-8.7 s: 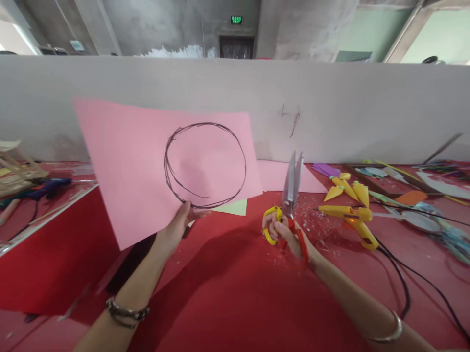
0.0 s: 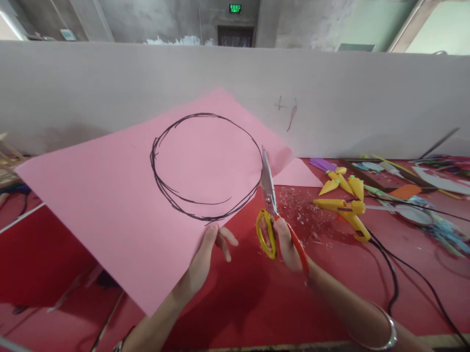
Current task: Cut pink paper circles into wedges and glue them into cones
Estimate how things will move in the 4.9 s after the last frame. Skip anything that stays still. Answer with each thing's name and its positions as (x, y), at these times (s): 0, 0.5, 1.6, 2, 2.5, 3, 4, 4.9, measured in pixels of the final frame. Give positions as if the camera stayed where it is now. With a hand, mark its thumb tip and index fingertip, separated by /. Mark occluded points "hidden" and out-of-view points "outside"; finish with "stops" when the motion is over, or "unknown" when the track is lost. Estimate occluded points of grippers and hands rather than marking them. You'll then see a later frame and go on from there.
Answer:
pink paper sheet with drawn circle: (167, 188) (157, 182) (149, 177) (150, 176) (148, 173) (145, 174) (145, 175) (153, 176)
left hand: (215, 221)/(231, 248) (206, 219)/(219, 247) (205, 219)/(216, 249) (208, 219)/(216, 251) (204, 219)/(212, 250) (197, 221)/(205, 252) (193, 223)/(201, 254) (194, 222)/(197, 255)

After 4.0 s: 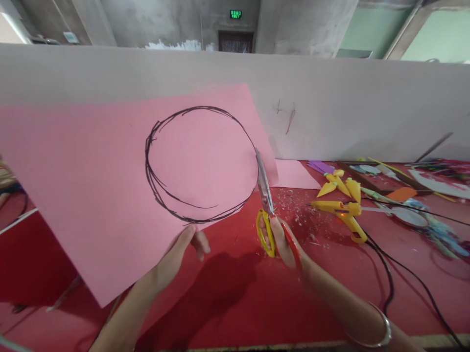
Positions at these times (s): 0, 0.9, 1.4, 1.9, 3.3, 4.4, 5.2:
pink paper sheet with drawn circle: (147, 176) (155, 176) hidden hidden hidden (153, 170) (150, 163)
right hand: (268, 217)/(268, 234) (274, 212)/(265, 232) (271, 214)/(266, 232) (271, 214)/(271, 232) (271, 215)/(274, 234) (270, 228)/(264, 241) (274, 220)/(268, 236)

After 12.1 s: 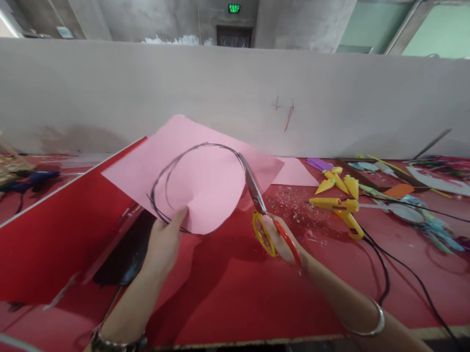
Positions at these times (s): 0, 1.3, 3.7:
pink paper sheet with drawn circle: (189, 166) (139, 120) (151, 140)
left hand: (184, 207)/(184, 202) (165, 189)/(166, 191) (172, 196)/(169, 199)

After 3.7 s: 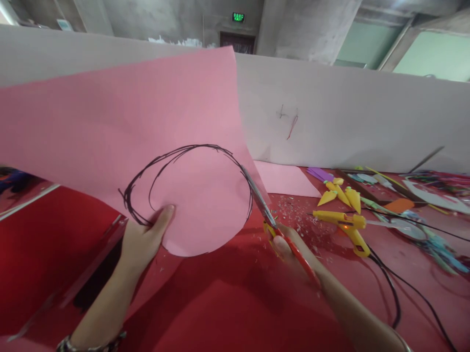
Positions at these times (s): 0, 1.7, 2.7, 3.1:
pink paper sheet with drawn circle: (153, 145) (167, 153) (196, 166) (190, 152)
left hand: (172, 207)/(168, 209) (175, 209)/(171, 212) (186, 223)/(184, 217) (170, 205)/(173, 212)

